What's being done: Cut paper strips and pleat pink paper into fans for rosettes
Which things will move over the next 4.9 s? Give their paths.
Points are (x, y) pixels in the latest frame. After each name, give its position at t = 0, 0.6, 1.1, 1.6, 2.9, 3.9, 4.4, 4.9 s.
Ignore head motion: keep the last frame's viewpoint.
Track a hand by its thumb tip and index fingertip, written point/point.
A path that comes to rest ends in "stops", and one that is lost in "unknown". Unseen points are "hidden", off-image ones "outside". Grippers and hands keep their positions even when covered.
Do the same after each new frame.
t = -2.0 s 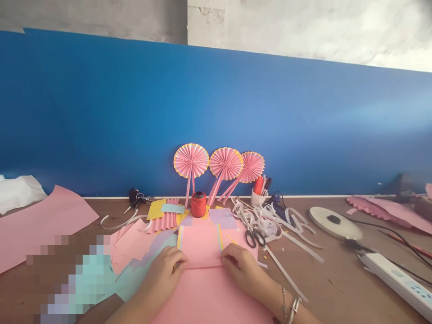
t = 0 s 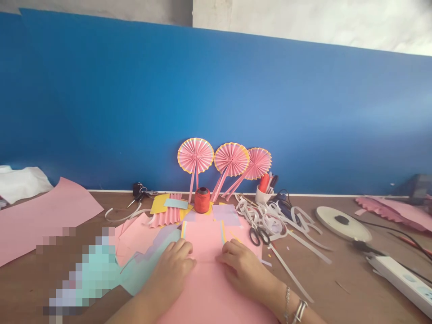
pink pleated paper with yellow edges: (203, 241) (204, 230) (198, 236) (205, 247) (205, 247) (205, 247) (205, 247) (203, 237)
left hand: (181, 264)/(191, 274) (188, 255)/(197, 255) (179, 250)/(191, 233) (191, 264)/(195, 275) (186, 256)/(188, 263) (184, 256)/(191, 259) (184, 262)/(203, 266) (166, 255)/(178, 260)
right hand: (232, 267)/(218, 269) (231, 252)/(222, 252) (229, 280)/(214, 272) (234, 267)/(224, 268) (232, 256)/(229, 261) (233, 258)/(225, 253) (230, 265)/(214, 265) (231, 256)/(221, 255)

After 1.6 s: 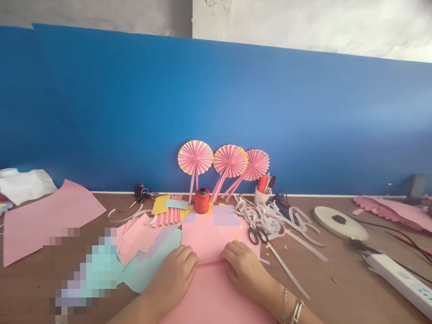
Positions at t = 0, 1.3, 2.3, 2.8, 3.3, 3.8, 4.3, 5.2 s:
pink pleated paper with yellow edges: (205, 246) (205, 245) (205, 245) (205, 245) (204, 236) (195, 233) (202, 245) (204, 247)
left hand: (192, 262)/(196, 272) (187, 253)/(188, 260) (185, 254)/(192, 257) (185, 259)/(203, 264) (167, 252)/(179, 258) (191, 247)/(192, 263) (197, 262)/(206, 259) (186, 255)/(192, 259)
right hand: (234, 264)/(224, 266) (232, 254)/(228, 259) (232, 256)/(225, 252) (230, 263)/(215, 263) (231, 253)/(220, 253) (221, 273)/(208, 267) (222, 265)/(214, 267) (226, 254)/(219, 256)

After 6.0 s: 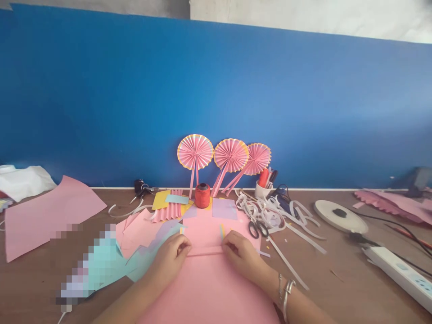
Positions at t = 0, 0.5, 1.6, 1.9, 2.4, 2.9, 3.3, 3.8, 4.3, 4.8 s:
pink pleated paper with yellow edges: (203, 242) (203, 242) (203, 239) (204, 240) (201, 229) (193, 219) (206, 241) (206, 249) stops
left hand: (187, 247)/(188, 252) (187, 247)/(188, 252) (184, 250)/(206, 248) (183, 251)/(199, 256) (176, 247)/(186, 250) (187, 240)/(189, 244) (195, 253)/(203, 252) (191, 254)/(198, 258) (191, 247)/(194, 253) (191, 246)/(194, 251)
right hand: (229, 247)/(225, 252) (230, 247)/(226, 250) (229, 250)/(216, 252) (232, 257)/(216, 256) (228, 248)/(217, 246) (222, 265)/(209, 259) (222, 259)/(211, 255) (229, 254)/(216, 257) (226, 246)/(222, 253) (227, 247)/(224, 251)

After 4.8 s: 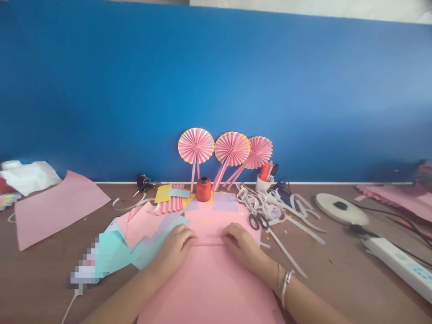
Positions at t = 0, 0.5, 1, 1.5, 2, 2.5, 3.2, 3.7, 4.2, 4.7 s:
pink pleated paper with yellow edges: (207, 238) (208, 237) (205, 237) (201, 218) (206, 229) (208, 240) stops
left hand: (193, 237)/(196, 243) (190, 240)/(198, 240) (176, 242)/(191, 249) (192, 243)/(202, 241) (186, 234)/(197, 228) (191, 247)/(198, 251) (192, 239)/(196, 244) (191, 237)/(194, 241) (190, 238)/(193, 243) (189, 244)/(209, 243)
right hand: (228, 239)/(225, 243) (229, 239)/(224, 241) (233, 247)/(221, 251) (228, 241)/(219, 239) (225, 254)/(212, 244) (228, 247)/(220, 253) (230, 238)/(224, 243) (230, 236)/(226, 242) (231, 238)/(226, 243) (229, 243)/(213, 245)

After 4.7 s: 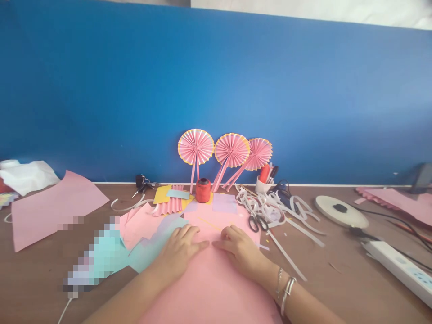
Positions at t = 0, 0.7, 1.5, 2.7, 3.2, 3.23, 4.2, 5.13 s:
pink pleated paper with yellow edges: (207, 241) (205, 221) (210, 228) (206, 243) (205, 243) (205, 243) (203, 243) (192, 248)
left hand: (187, 246)/(208, 246) (178, 242)/(188, 247) (188, 238)/(198, 234) (186, 245)/(199, 241) (185, 241)/(193, 245) (185, 242)/(193, 246) (176, 243)/(183, 256) (207, 253)/(205, 246)
right hand: (228, 245)/(212, 247) (230, 239)/(219, 237) (226, 256)/(211, 247) (230, 243)/(215, 242) (229, 240)/(220, 244) (229, 240)/(221, 244) (233, 249)/(220, 254) (220, 262)/(201, 254)

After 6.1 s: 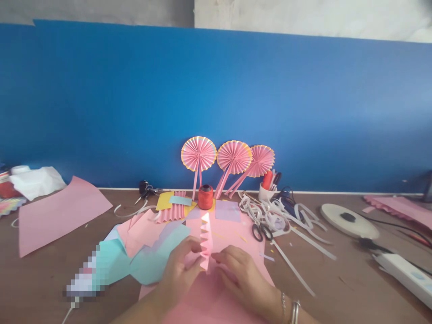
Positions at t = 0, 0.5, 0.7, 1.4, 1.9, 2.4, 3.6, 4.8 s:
pink pleated paper with yellow edges: (206, 243) (211, 251) (209, 255) (211, 256) (211, 254) (211, 250) (205, 235) (224, 250)
pink pleated paper with yellow edges: (173, 212) (173, 212) (173, 212) (173, 212) (173, 212) (173, 212) (173, 212) (199, 226)
left hand: (200, 249)/(202, 251) (190, 247)/(198, 249) (194, 253)/(199, 260) (193, 260)/(200, 268) (192, 253)/(203, 254) (191, 256)/(209, 252) (162, 227)/(170, 225) (175, 206)/(176, 211)
right hand: (225, 266)/(214, 262) (224, 263)/(216, 247) (225, 261)/(217, 256) (229, 257)/(224, 262) (231, 252)/(219, 254) (231, 251)/(221, 247) (234, 246)/(225, 246) (235, 244)/(243, 215)

